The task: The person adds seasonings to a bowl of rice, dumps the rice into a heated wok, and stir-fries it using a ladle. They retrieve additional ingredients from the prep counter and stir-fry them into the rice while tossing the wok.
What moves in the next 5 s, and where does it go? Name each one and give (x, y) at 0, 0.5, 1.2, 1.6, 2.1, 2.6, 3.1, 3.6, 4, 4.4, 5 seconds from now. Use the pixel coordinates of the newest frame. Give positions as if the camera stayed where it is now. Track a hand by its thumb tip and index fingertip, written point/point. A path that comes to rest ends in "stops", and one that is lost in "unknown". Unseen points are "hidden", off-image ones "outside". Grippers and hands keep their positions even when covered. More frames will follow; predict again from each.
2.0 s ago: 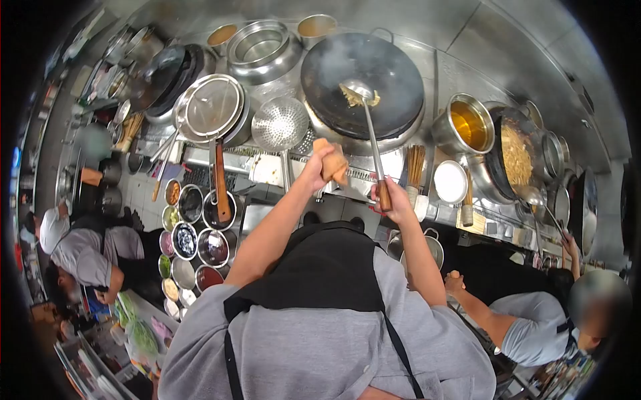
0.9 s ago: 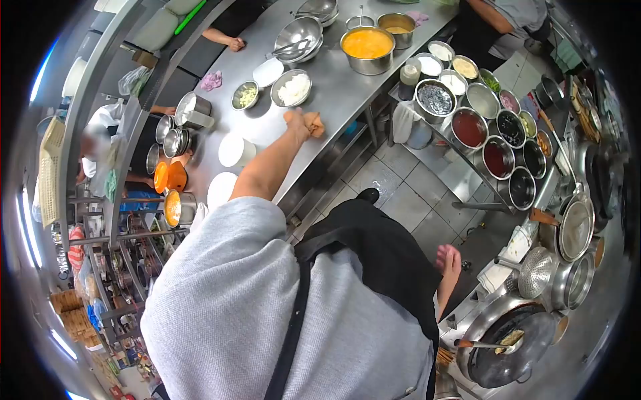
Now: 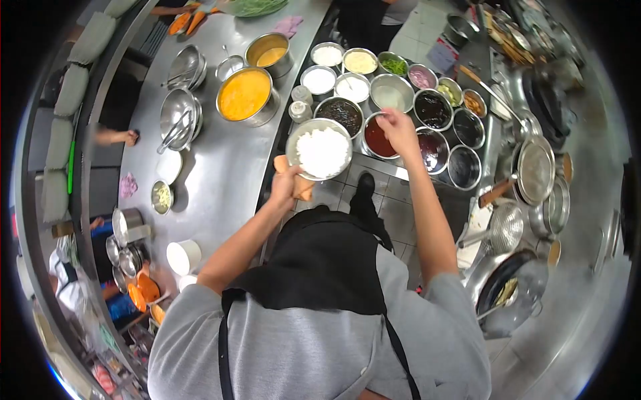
orange cloth: (296, 181) (324, 165) (326, 152) (323, 146) (320, 155) (321, 138) (325, 126) (326, 131) (334, 112) (328, 128) (334, 117)
steel rice bowl: (319, 150) (336, 128) (336, 114) (334, 111) (332, 119) (331, 102) (334, 90) (341, 98) (345, 79) (344, 92) (353, 81)
small metal seasoning spoon: hidden (356, 80) (365, 80) (333, 68) (340, 70) (338, 68) (358, 59) (364, 62) (370, 54) (362, 60) hidden
left hand: (300, 169)/(301, 165) (326, 152)/(314, 149) (324, 138)/(314, 135) (323, 134)/(309, 133) (321, 142)/(308, 141) (321, 126)/(307, 125) (325, 113)/(311, 115) (327, 120)/(314, 117) (335, 100)/(319, 100) (330, 115)/(316, 111) (338, 102)/(326, 98)
right hand: (377, 120)/(381, 111) (359, 71)/(358, 74) (384, 76)/(379, 77) (350, 63)/(347, 64) (363, 65)/(358, 66) (348, 59)/(344, 62) (382, 53)/(376, 55) (383, 61)/(378, 61) (393, 53)/(386, 54) (377, 58)/(372, 58) (375, 68)/(373, 67)

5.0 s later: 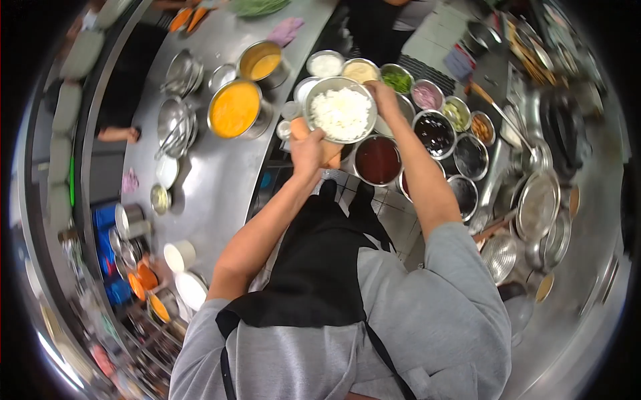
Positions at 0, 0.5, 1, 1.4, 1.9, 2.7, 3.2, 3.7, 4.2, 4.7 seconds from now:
steel ladle with wooden handle: hidden hidden hidden hidden (456, 344) (456, 344) (455, 357) (460, 379) (462, 365) (450, 362)
orange cloth: (319, 146) (304, 159) (238, 179) (176, 192) (177, 194) (261, 210) (465, 311) (507, 345) (532, 333) (468, 290)
steel rice bowl: (340, 110) (332, 138) (252, 152) (198, 185) (197, 172) (299, 191) (482, 317) (510, 352) (529, 347) (500, 299)
left hand: (324, 131)/(314, 123) (309, 156)/(292, 145) (235, 174)/(233, 164) (180, 189)/(176, 178) (178, 182)/(179, 174) (277, 201)/(285, 187) (475, 318)/(479, 304) (505, 341)/(513, 344) (529, 338)/(539, 329) (479, 296)/(478, 288)
right hand: (374, 86)/(373, 83) (320, 222)/(325, 228) (288, 215)/(298, 221) (344, 213)/(349, 217) (379, 248)/(382, 251) (402, 344)/(397, 336) (434, 366)/(433, 363) (435, 384)/(437, 378) (440, 376)/(447, 371) (404, 348)/(405, 340)

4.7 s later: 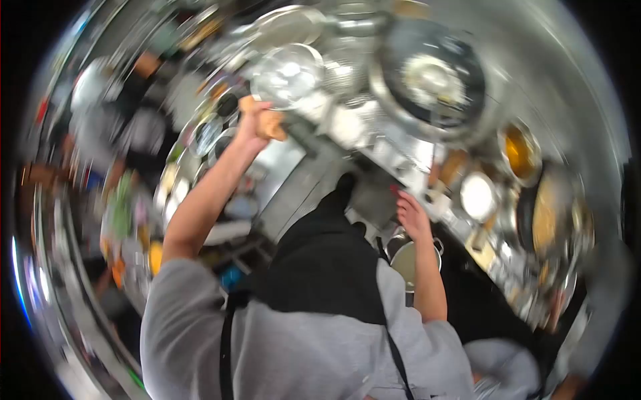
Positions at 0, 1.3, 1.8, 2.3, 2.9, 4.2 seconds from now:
black wok: (433, 74) (433, 74) (432, 66) (430, 58) (437, 60) (487, 62)
steel ladle with wooden handle: (434, 135) (434, 135) (441, 100) (461, 17) (453, 36) (480, 83)
orange cloth: (265, 120) (374, 195) (408, 98) (401, 88) (410, 98) (397, 104)
left hand: (270, 106)/(272, 107) (393, 190)/(391, 174) (407, 107)/(409, 89) (403, 96)/(403, 83) (407, 105)/(411, 91) (398, 114)/(408, 100)
right hand: (413, 198)/(401, 195) (367, 209)/(373, 216) (457, 152)/(455, 146) outside (479, 35)/(469, 39) (504, 64)/(496, 74)

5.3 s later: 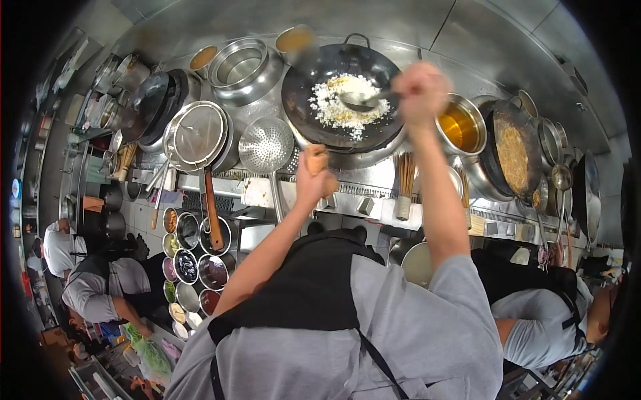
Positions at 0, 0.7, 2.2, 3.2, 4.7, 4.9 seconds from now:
black wok: (343, 97) (357, 99) (334, 96) (339, 93) (337, 100) (333, 106)
steel ladle with wooden handle: (379, 97) (378, 117) (352, 72) (395, 110) (352, 60) (360, 94)
orange cloth: (319, 167) (340, 157) (335, 154) (325, 163) (326, 175) (327, 178)
left hand: (324, 167)/(312, 153) (338, 145)/(347, 146) (333, 140)/(335, 143) (321, 142)/(333, 149) (328, 167)/(332, 168) (327, 168)/(331, 167)
right hand: (422, 77)/(414, 88) (383, 64)/(379, 85) (429, 59)/(411, 77) (442, 87)/(436, 106) (360, 8)/(363, 34) (418, 21)/(408, 51)

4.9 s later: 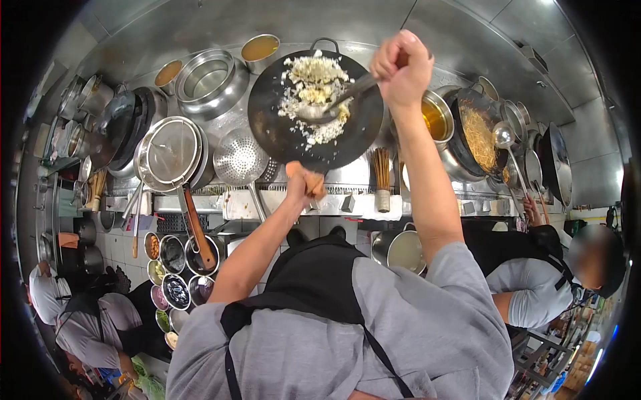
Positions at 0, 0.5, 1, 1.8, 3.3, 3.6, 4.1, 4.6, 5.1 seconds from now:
black wok: (316, 110) (317, 109) (327, 105) (382, 93) (339, 113) (345, 117) (338, 107) (360, 117) (363, 112)
steel ladle with wooden handle: (347, 96) (340, 104) (352, 93) (345, 143) (346, 79) (330, 100) (302, 119) (358, 123) (331, 93)
orange cloth: (309, 181) (312, 165) (313, 178) (322, 149) (329, 150) (327, 154) (316, 168) stops
left hand: (308, 171)/(312, 170) (312, 150)/(318, 154) (316, 163)/(318, 164) (330, 159)/(321, 145) (331, 161)/(324, 147) (327, 167)/(322, 154) (312, 143)/(321, 145) (319, 158)/(328, 158) (318, 160)/(323, 165)
right hand: (410, 30)/(399, 57) (377, 82)/(372, 90) (389, 69)/(382, 80) (358, 228)/(358, 231) (367, 38)/(363, 51) (350, 94)/(350, 97) (319, 124)/(323, 131) (389, 81)/(393, 97) (339, 28)/(342, 39)

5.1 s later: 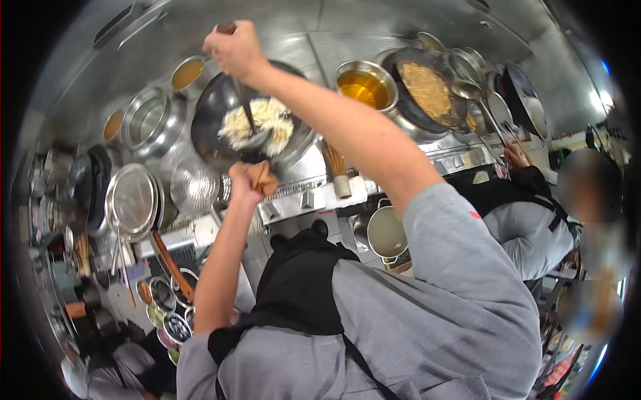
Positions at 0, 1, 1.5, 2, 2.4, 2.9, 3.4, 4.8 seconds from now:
black wok: (252, 115) (209, 123) (210, 128) (217, 135) (226, 136) (219, 132) (201, 140) (218, 135)
steel ladle with wooden handle: (244, 100) (251, 100) (276, 106) (263, 119) (245, 121) (231, 69) (235, 82) (260, 113)
orange cloth: (260, 178) (256, 197) (241, 187) (263, 168) (262, 201) (259, 198) (250, 173) (264, 169)
left hand: (256, 169)/(261, 172) (253, 184)/(258, 182) (231, 170)/(243, 171) (254, 158)/(261, 157) (261, 192)/(267, 192) (257, 188)/(259, 185) (247, 159)/(258, 164) (254, 159)/(263, 156)
right hand: (211, 40)/(219, 49) (272, 68)/(269, 81) (296, 71)/(297, 80) (259, 70)/(266, 80) (239, 119)/(249, 126) (211, 42)/(220, 50) (353, 26)/(278, 63) (260, 61)/(265, 69)

